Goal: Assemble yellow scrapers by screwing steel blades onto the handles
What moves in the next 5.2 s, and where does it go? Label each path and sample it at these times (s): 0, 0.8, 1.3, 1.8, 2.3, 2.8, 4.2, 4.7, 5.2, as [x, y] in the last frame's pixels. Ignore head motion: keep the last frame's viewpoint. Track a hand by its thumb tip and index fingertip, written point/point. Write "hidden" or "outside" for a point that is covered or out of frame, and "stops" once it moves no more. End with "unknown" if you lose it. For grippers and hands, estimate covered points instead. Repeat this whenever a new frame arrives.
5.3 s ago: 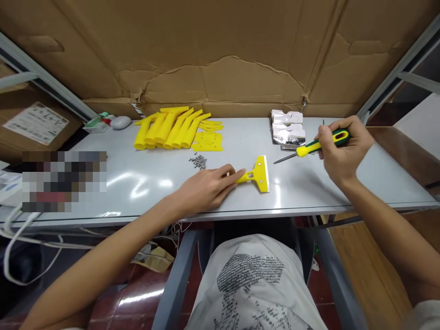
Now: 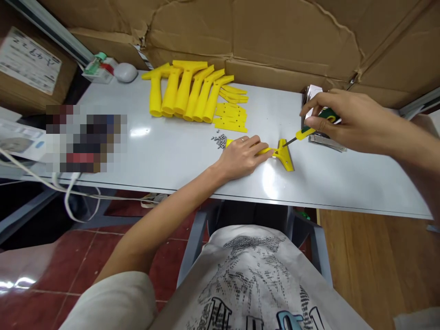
yellow scraper handle: [261, 150] [261, 152] [262, 151] [262, 151] [263, 152] [262, 151] [263, 150] [263, 150] [227, 130]
green and yellow screwdriver: [313, 127] [330, 140] [325, 145] [324, 152] [315, 152] [321, 149] [322, 155] [358, 142] [311, 148]
left hand: [262, 152]/[270, 152] [264, 153]/[270, 153] [265, 152]/[270, 153] [264, 152]/[270, 152] [265, 154]/[271, 154] [264, 153]/[271, 153] [265, 152]/[270, 150] [264, 151]/[270, 149] [227, 134]/[238, 127]
right hand: [311, 128]/[299, 117] [332, 138]/[333, 127] [330, 144]/[327, 136] [325, 145]/[330, 148] [318, 153]/[310, 160] [318, 147]/[323, 138] [314, 151]/[315, 143] [348, 152]/[342, 140] [312, 154]/[309, 146]

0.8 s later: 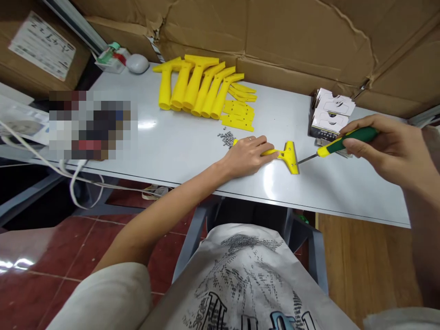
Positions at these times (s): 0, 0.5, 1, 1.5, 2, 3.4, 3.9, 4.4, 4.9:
yellow scraper handle: [267, 152] [268, 152] [268, 151] [269, 152] [268, 151] [268, 151] [268, 150] [235, 128] [246, 131]
green and yellow screwdriver: [338, 145] [333, 149] [332, 157] [323, 156] [328, 153] [329, 159] [367, 149] [316, 150] [321, 144]
left hand: [270, 153]/[275, 154] [270, 153]/[275, 154] [269, 153]/[276, 153] [270, 155]/[276, 155] [269, 154]/[276, 154] [271, 152]/[275, 151] [270, 151]/[275, 150] [234, 132]/[245, 125] [242, 133]/[266, 128]
right hand: [341, 143]/[342, 132] [338, 149]/[335, 140] [334, 149]/[338, 153] [327, 157]/[317, 163] [325, 151]/[331, 143] [321, 155]/[322, 147] [357, 158]/[350, 145] [318, 158]/[315, 149] [286, 151]/[284, 140]

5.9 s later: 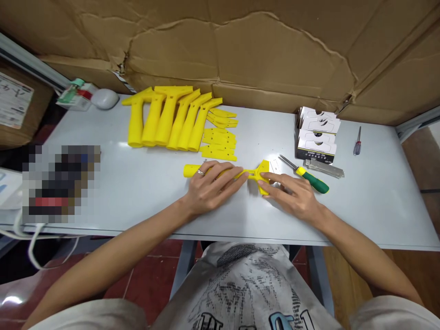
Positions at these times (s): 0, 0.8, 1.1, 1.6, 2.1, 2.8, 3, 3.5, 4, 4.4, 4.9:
yellow scraper handle: [227, 172] [227, 177] [228, 175] [231, 178] [240, 174] [217, 193] [208, 181] [183, 164] [185, 167] [205, 201] [206, 205]
steel scraper blade: [277, 177] [277, 177] [277, 177] [277, 177] [277, 177] [277, 177] [277, 175] [259, 169] stops
left hand: [237, 176]/[246, 179] [238, 188]/[246, 185] [237, 182]/[246, 183] [239, 186]/[250, 187] [244, 179]/[260, 167] [252, 175]/[241, 170] [244, 157]/[230, 151] [211, 133]/[201, 134] [214, 137]/[204, 138] [242, 175]/[225, 165] [246, 194]/[233, 183]
right hand: [266, 193]/[257, 185] [261, 206]/[259, 165] [264, 198]/[263, 167] [268, 197]/[265, 175] [273, 179]/[269, 168] [290, 171]/[286, 173] [278, 185]/[278, 186] [267, 170]/[260, 169] [241, 173]/[236, 178] [237, 163]/[234, 164] [249, 173]/[244, 175]

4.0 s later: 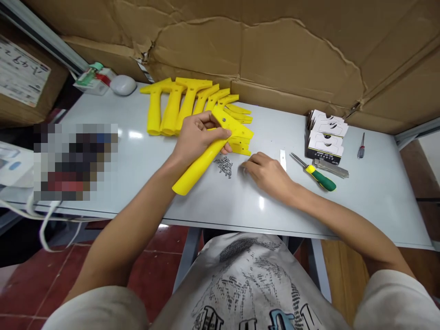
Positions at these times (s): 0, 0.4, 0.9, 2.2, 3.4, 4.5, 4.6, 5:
yellow scraper handle: [208, 156] [227, 189] [227, 193] [226, 199] [191, 171] [205, 169] stops
yellow clamp plate: hidden hidden hidden hidden [237, 158] [244, 145] stops
left hand: [240, 129]/[227, 131] [263, 167]/[246, 157] [264, 186]/[251, 175] [272, 192]/[257, 181] [234, 165]/[224, 167] [247, 159]/[240, 149] [249, 159]/[242, 149] [251, 149]/[243, 148]
right hand: [253, 168]/[247, 173] [259, 155]/[255, 157] [267, 167]/[260, 168] [263, 173]/[262, 175] [251, 167]/[246, 170] [242, 160]/[246, 149] [245, 160]/[248, 150] [250, 155]/[251, 150]

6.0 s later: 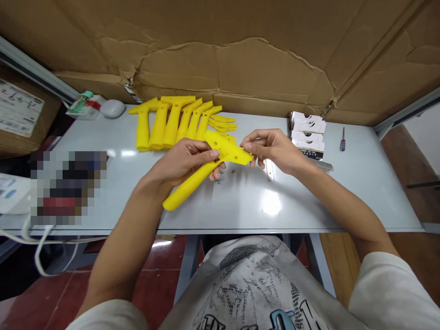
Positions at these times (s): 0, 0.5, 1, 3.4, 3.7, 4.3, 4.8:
yellow scraper handle: [201, 174] [180, 148] [200, 158] hidden [166, 124] stops
green and yellow screwdriver: [299, 170] [299, 170] [299, 170] [299, 170] [299, 170] [298, 180] [297, 198]
steel scraper blade: [270, 171] [270, 171] [270, 171] [275, 185] [315, 161] hidden hidden
yellow clamp plate: [230, 149] [242, 134] [235, 135] stops
stack of steel blades: [322, 166] [322, 166] [322, 166] [322, 166] [322, 166] [313, 167] [312, 174]
left hand: [229, 154]/[221, 165] [192, 115]/[196, 131] [206, 121]/[205, 139] unknown
right hand: [237, 150]/[241, 150] [241, 133]/[241, 134] [208, 168]/[219, 163] [291, 185]/[283, 186] [323, 162]/[319, 162] [316, 172]/[311, 168] [317, 177]/[313, 177]

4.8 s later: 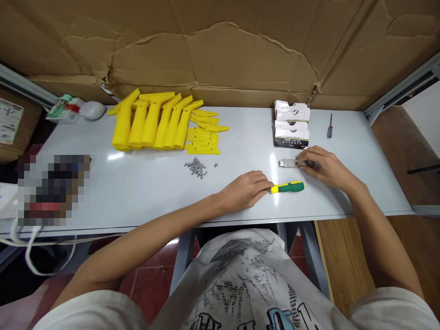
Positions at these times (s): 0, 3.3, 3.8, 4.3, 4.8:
green and yellow screwdriver: [280, 188] [331, 164] stops
bunch of yellow scraper handles: [159, 122] [253, 115] [249, 123] [241, 126] [236, 128]
left hand: [269, 191]/[275, 191] [244, 102]/[245, 101] [243, 113]/[235, 104] [221, 111]/[218, 100] [208, 125]/[210, 117]
right hand: [302, 165]/[298, 166] [248, 96]/[252, 89] [253, 105]/[267, 92] [246, 103]/[262, 96] [232, 120]/[245, 114]

